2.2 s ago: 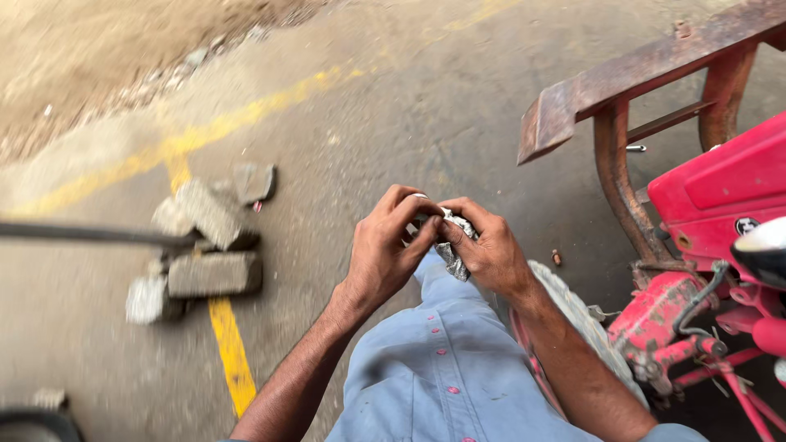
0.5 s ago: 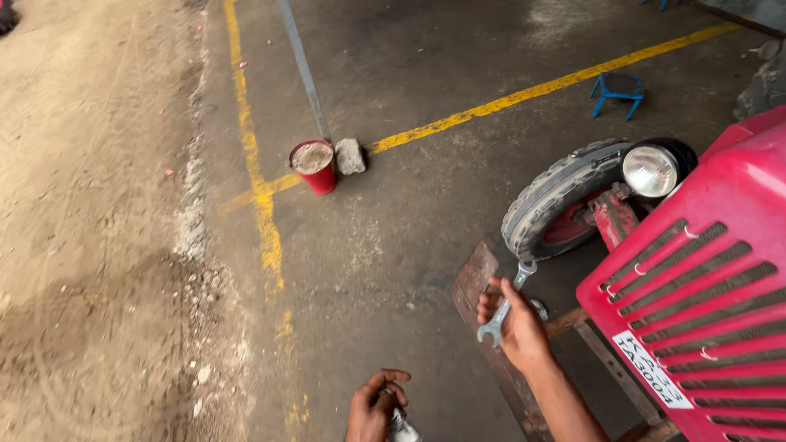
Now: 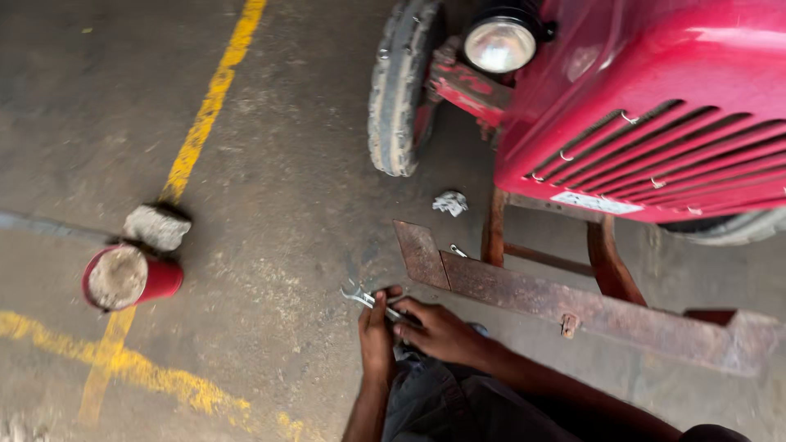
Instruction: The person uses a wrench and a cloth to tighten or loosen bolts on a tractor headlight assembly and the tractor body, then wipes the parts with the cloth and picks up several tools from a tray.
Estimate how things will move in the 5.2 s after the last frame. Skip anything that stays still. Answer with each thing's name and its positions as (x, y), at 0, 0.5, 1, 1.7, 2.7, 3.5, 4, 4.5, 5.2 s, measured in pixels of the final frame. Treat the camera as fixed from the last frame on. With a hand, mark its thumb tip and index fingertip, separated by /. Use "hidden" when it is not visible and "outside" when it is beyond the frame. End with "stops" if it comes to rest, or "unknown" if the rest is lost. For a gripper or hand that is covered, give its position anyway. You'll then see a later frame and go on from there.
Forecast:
silver open-ended wrench: (383, 308) (458, 167) (485, 145) hidden hidden (468, 157) (492, 152) (495, 148) (488, 151)
dirty white cloth: (497, 317) (449, 169) (474, 147) hidden hidden (456, 168) (481, 161) (481, 140) (477, 148)
left hand: (377, 293)/(396, 293) (463, 144)/(463, 155) (484, 130)/(483, 129) (488, 122)/(489, 115) (490, 129)/(485, 130) (469, 143)/(473, 157) (489, 137)/(490, 142) (490, 121)/(489, 124) (488, 132)/(485, 142)
right hand: (396, 331)/(394, 311) (442, 191)/(447, 201) (466, 162)/(486, 148) (485, 137)/(484, 134) (493, 148)/(487, 144) (454, 170)/(456, 168) (474, 170)/(479, 164) (497, 171)/(500, 163) (475, 172)/(482, 171)

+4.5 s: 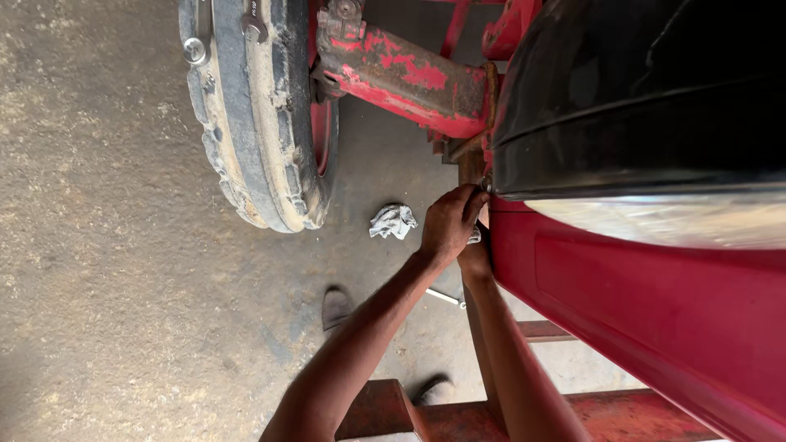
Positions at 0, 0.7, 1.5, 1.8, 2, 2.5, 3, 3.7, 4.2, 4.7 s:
silver open-ended wrench: (481, 209) (477, 227) (470, 253) (473, 258) (475, 261) (480, 270) (483, 273) (480, 269) (496, 276) hidden
dirty white cloth: (474, 235) (467, 247) (459, 261) (470, 258) (474, 251) (468, 261) (467, 258) hidden hidden hidden
left hand: (485, 196)/(479, 194) (479, 206)/(473, 220) (469, 216)/(470, 227) (473, 212)/(468, 202) (474, 210)/(476, 202) (481, 218)/(470, 215) (474, 222)/(462, 210) (485, 220)/(473, 223) (490, 213)/(479, 213) (501, 164)/(507, 173)
right hand: (476, 220)/(479, 208) (450, 243)/(459, 236) (459, 276)/(463, 268) (445, 258)/(464, 246) (461, 254)/(462, 252) (494, 264)/(484, 251) (486, 258)/(470, 260) (483, 234)/(486, 235) (505, 238)/(518, 251) (513, 115)/(516, 103)

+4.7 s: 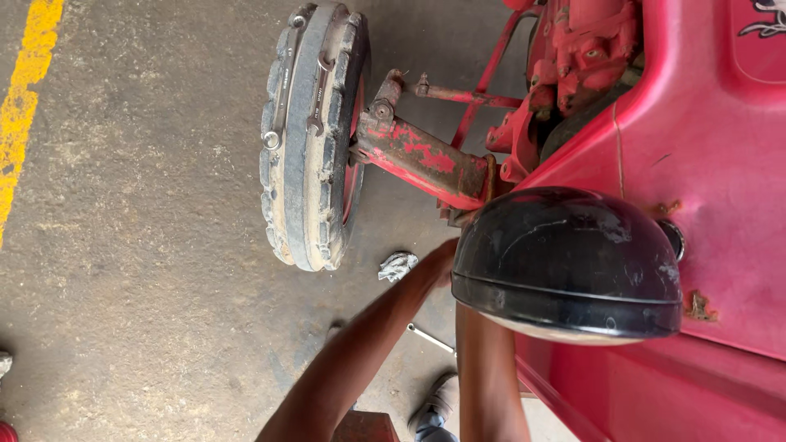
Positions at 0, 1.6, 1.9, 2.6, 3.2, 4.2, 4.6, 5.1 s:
silver open-ended wrench: hidden hidden hidden hidden (436, 229) (466, 268) hidden hidden
dirty white cloth: hidden (465, 302) (466, 300) (450, 285) hidden (455, 292) (453, 289) (469, 309)
left hand: (488, 245)/(493, 251) (464, 274)/(458, 275) (471, 276)/(469, 269) (475, 258)/(474, 275) (455, 220)/(442, 209) (464, 269)/(463, 258) (466, 267)/(462, 256) (473, 275)/(466, 278)
right hand: (498, 210)/(500, 203) (448, 296)/(450, 294) (470, 316)/(473, 325) (504, 275)/(502, 280) (456, 208)/(449, 206) (467, 259)/(453, 245) (456, 249)/(452, 241) (447, 321)/(441, 317)

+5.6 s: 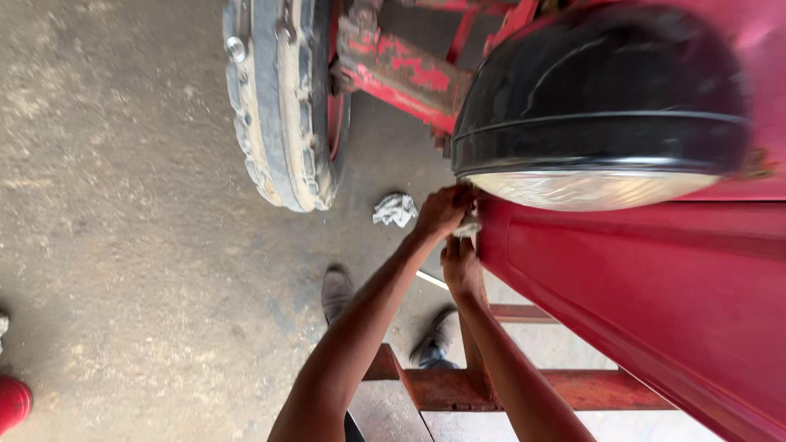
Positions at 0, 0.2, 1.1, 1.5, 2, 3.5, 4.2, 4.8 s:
silver open-ended wrench: hidden hidden (476, 262) (479, 192) (481, 108) hidden (484, 243) (493, 127)
dirty white cloth: (467, 226) (472, 225) (460, 233) (450, 207) (425, 196) (464, 242) (447, 224) (447, 205)
left hand: (474, 191)/(471, 201) (472, 195)/(464, 204) (475, 202)/(470, 194) (468, 187)/(468, 194) (442, 172)/(440, 177) (464, 198)/(460, 197) (479, 179)/(481, 177) (474, 178)/(477, 185)
right hand: (449, 237)/(448, 245) (450, 228)/(452, 234) (483, 229)/(475, 233) (510, 190)/(510, 189) (497, 72)/(489, 57) (458, 236)/(453, 228) (490, 213)/(490, 233) (505, 112)/(510, 101)

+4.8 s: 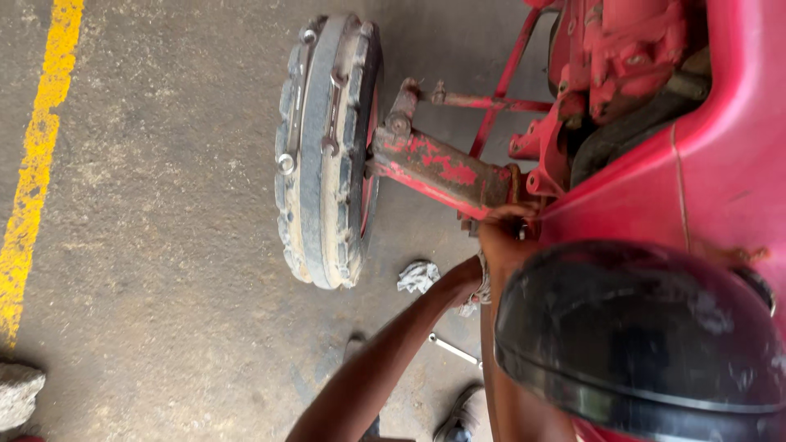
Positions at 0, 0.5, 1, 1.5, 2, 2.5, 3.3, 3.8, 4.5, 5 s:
silver open-ended wrench: (522, 236) (507, 219) (506, 236) (497, 234) (496, 242) (486, 256) (489, 273) (497, 275) (508, 345) (521, 344)
dirty white cloth: (474, 295) (437, 226) (498, 215) (483, 209) (477, 225) (465, 255) (470, 300) (484, 314) (497, 309) (490, 297)
left hand: (502, 270)/(504, 276) (433, 211)/(433, 205) (514, 181)/(498, 159) (493, 182)/(478, 176) (480, 199)/(478, 192) (461, 242)/(459, 234) (483, 275)/(481, 255) (501, 283)/(497, 255) (497, 277)/(492, 277) (499, 276)/(497, 275)
right hand: (534, 221)/(539, 214) (520, 174)/(511, 164) (506, 197)/(476, 185) (494, 193)/(472, 184) (485, 207)/(471, 197) (472, 236)/(465, 225) (465, 267)/(466, 253) (478, 266)/(476, 258) (507, 329)/(503, 335) (526, 321)/(532, 324)

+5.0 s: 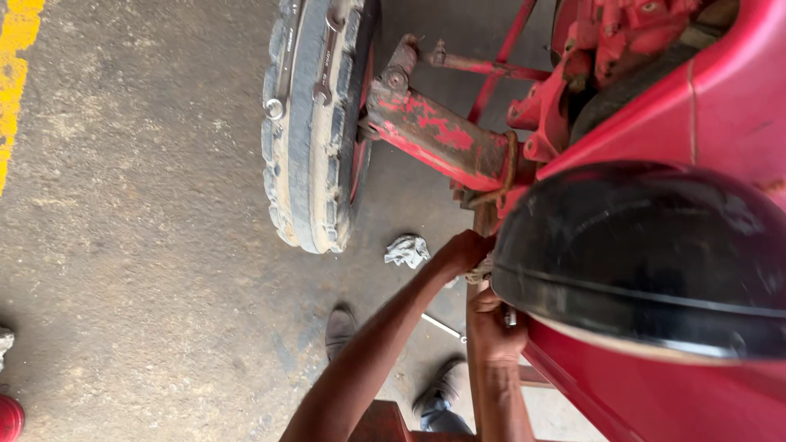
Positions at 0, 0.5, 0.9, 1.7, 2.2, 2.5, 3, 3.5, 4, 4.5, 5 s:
silver open-ended wrench: (508, 314) (489, 265) (471, 223) (484, 243) (488, 266) (491, 281) (457, 320) hidden hidden hidden hidden
dirty white cloth: (479, 270) (474, 265) hidden hidden (457, 291) (479, 295) (462, 282) (463, 278) (464, 275) (465, 272) (479, 242)
left hand: (490, 248)/(488, 248) (477, 246)/(483, 240) (466, 212)/(473, 208) (490, 247)/(491, 222) (488, 254)/(487, 225) (490, 246)/(488, 248) (478, 248)/(484, 248) (477, 248)/(485, 230) (476, 245)/(492, 215) (490, 241)/(486, 255) (485, 246)/(485, 234)
right hand: (516, 289)/(522, 292) (537, 204)/(537, 202) (485, 199)/(484, 196) (457, 242)/(470, 231) (470, 267)/(473, 261) (500, 293)/(483, 290) (453, 292)/(441, 306) (448, 228)/(459, 218) (473, 223)/(466, 214) (514, 272)/(500, 272) (458, 250)/(457, 248)

